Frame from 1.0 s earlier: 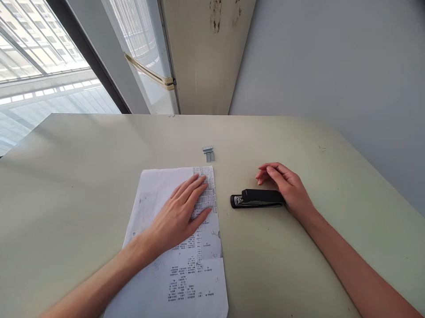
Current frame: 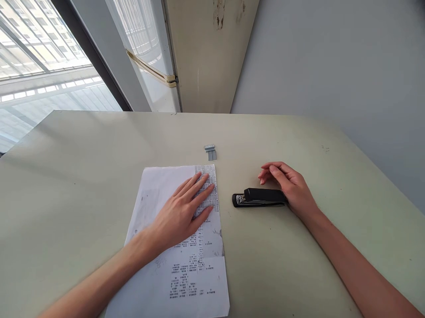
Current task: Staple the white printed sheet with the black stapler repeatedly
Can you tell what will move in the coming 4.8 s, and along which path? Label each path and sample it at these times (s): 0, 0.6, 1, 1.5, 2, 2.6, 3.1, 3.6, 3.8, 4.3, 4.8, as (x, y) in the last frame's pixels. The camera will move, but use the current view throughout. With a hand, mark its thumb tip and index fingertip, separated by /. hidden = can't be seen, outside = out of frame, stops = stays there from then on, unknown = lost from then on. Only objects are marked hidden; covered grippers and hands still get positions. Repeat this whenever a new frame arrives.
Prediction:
left hand: (212, 208)/(219, 185) (212, 208)/(219, 185) (211, 209)/(219, 186) (242, 203)/(239, 199) (227, 208)/(223, 199) (213, 145)/(209, 143) (217, 157)/(204, 156) (203, 157)/(197, 160) (199, 159)/(195, 162) (216, 170)/(220, 176) (221, 182)/(222, 189)
right hand: (271, 166)/(261, 170) (271, 166)/(262, 171) (270, 166)/(261, 173) (257, 210)/(252, 195) (260, 210)/(254, 195) (257, 205)/(253, 191) (255, 204)/(252, 191) stops

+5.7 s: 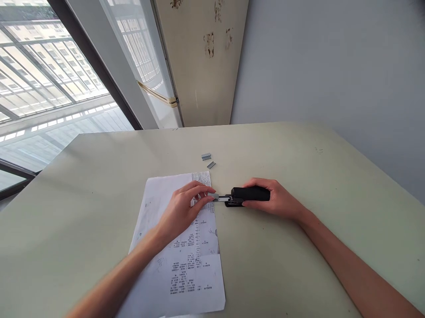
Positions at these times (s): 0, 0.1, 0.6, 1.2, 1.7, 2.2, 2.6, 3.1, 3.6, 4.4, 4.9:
black stapler: (248, 196) (249, 196) (248, 196) (249, 196) (249, 206) (244, 214) (243, 214) (243, 215) (242, 216) (244, 217) (247, 217)
white printed sheet: (175, 239) (175, 239) (175, 239) (175, 239) (175, 239) (175, 239) (175, 239) (175, 239) (178, 239) (183, 251) (188, 264)
silver staple strip: (213, 196) (214, 197) (216, 197) (218, 199) (225, 214) hidden hidden hidden hidden hidden hidden
left hand: (213, 195)/(216, 194) (214, 197)/(218, 195) (215, 197)/(220, 195) (213, 202)/(216, 197) (222, 220)/(222, 216) (228, 224)/(225, 219) (228, 222)/(224, 216) (227, 223)/(220, 210) (189, 179)/(185, 178) (193, 180)/(190, 186) (205, 241)/(211, 227)
right hand: (242, 205)/(242, 196) (242, 205)/(242, 195) (242, 205)/(242, 195) (243, 205)/(243, 195) (245, 216)/(242, 205) (238, 227)/(236, 216) (237, 226)/(235, 216) (238, 227)/(236, 215) (238, 229)/(236, 215) (239, 230)/(236, 217) (246, 206)/(237, 209)

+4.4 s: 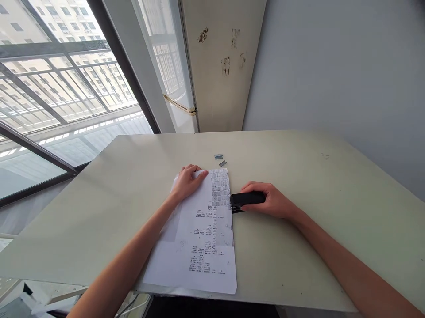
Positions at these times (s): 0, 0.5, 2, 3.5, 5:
black stapler: (248, 201) (250, 200) (233, 203) stops
white printed sheet: (196, 226) (200, 229) (196, 236) (199, 237) (203, 237)
left hand: (207, 171)/(204, 177) (215, 215)/(220, 207) (228, 238)/(236, 217) stops
right hand: (242, 209)/(241, 201) (249, 190)/(242, 195) (220, 186)/(221, 182) (223, 183)/(221, 183) (225, 182)/(222, 182)

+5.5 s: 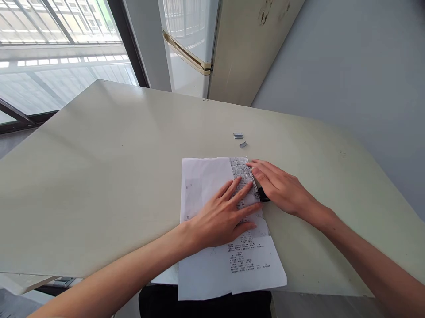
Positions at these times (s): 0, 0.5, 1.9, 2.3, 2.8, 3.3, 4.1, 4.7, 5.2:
black stapler: (264, 194) (262, 195) (284, 179) (286, 174) (286, 177) (284, 176) (289, 176) (296, 175) (302, 178)
white printed sheet: (222, 223) (222, 223) (201, 218) (192, 197) stops
silver staple strip: hidden hidden hidden hidden hidden hidden (254, 172) (272, 142) hidden
left hand: (257, 227)/(264, 206) (257, 226)/(263, 205) (212, 215)/(221, 186) (196, 189)/(197, 167) (196, 186)/(198, 164) (196, 185)/(199, 164) (228, 179)/(227, 161) (255, 132)/(272, 129) (252, 138)/(269, 139)
right hand: (256, 170)/(245, 166) (255, 171)/(244, 166) (287, 183)/(283, 174) (287, 181)/(284, 170) (318, 167)/(296, 166) (312, 167)/(292, 167) (294, 182)/(288, 172) (310, 173)/(287, 176) (316, 173)/(291, 175)

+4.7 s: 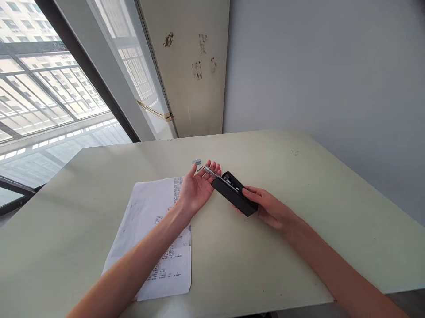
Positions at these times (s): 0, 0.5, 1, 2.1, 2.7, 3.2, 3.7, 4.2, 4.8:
black stapler: (235, 193) (238, 195) (233, 200) (238, 192) (233, 199) (235, 197) (230, 198) (219, 179) (169, 169)
left hand: (198, 164)/(209, 160) (198, 169)/(212, 166) (211, 173)/(216, 171) (215, 179)/(217, 177) (196, 171)/(196, 167) (196, 189)/(197, 177) (207, 209)/(211, 192) (192, 195)/(197, 203) (162, 188)/(168, 192)
right hand: (241, 190)/(233, 195) (242, 190)/(233, 194) (238, 196)/(229, 195) (238, 192)/(242, 184) (233, 203)/(238, 191) (235, 201)/(241, 190) (231, 204)/(236, 192) (218, 184)/(224, 173) (170, 172)/(167, 165)

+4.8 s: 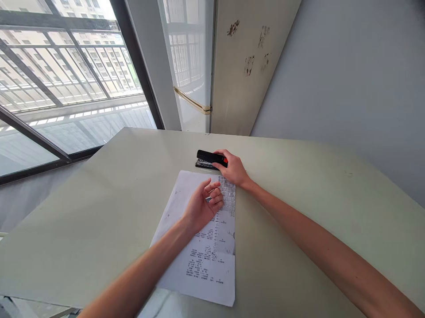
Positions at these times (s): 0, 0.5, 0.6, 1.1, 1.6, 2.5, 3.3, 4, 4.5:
white printed sheet: (199, 231) (199, 231) (199, 231) (199, 231) (199, 231) (199, 231) (328, 222) (338, 217) (338, 217)
silver staple strip: hidden (223, 198) (237, 204) (338, 202) (371, 203) stops
left hand: (213, 179)/(217, 185) (217, 177)/(232, 179) (230, 178)/(247, 183) (239, 199)/(237, 195) (206, 202)/(207, 184) (195, 170)/(191, 174) (198, 167)/(193, 173) stops
right hand: (213, 163)/(212, 156) (237, 199)/(228, 186) (241, 208)/(232, 195) (337, 205)/(334, 202) (368, 203)/(372, 200) (269, 206)/(262, 199) (334, 228)/(319, 205) (258, 216)/(248, 198) (254, 218)/(245, 201)

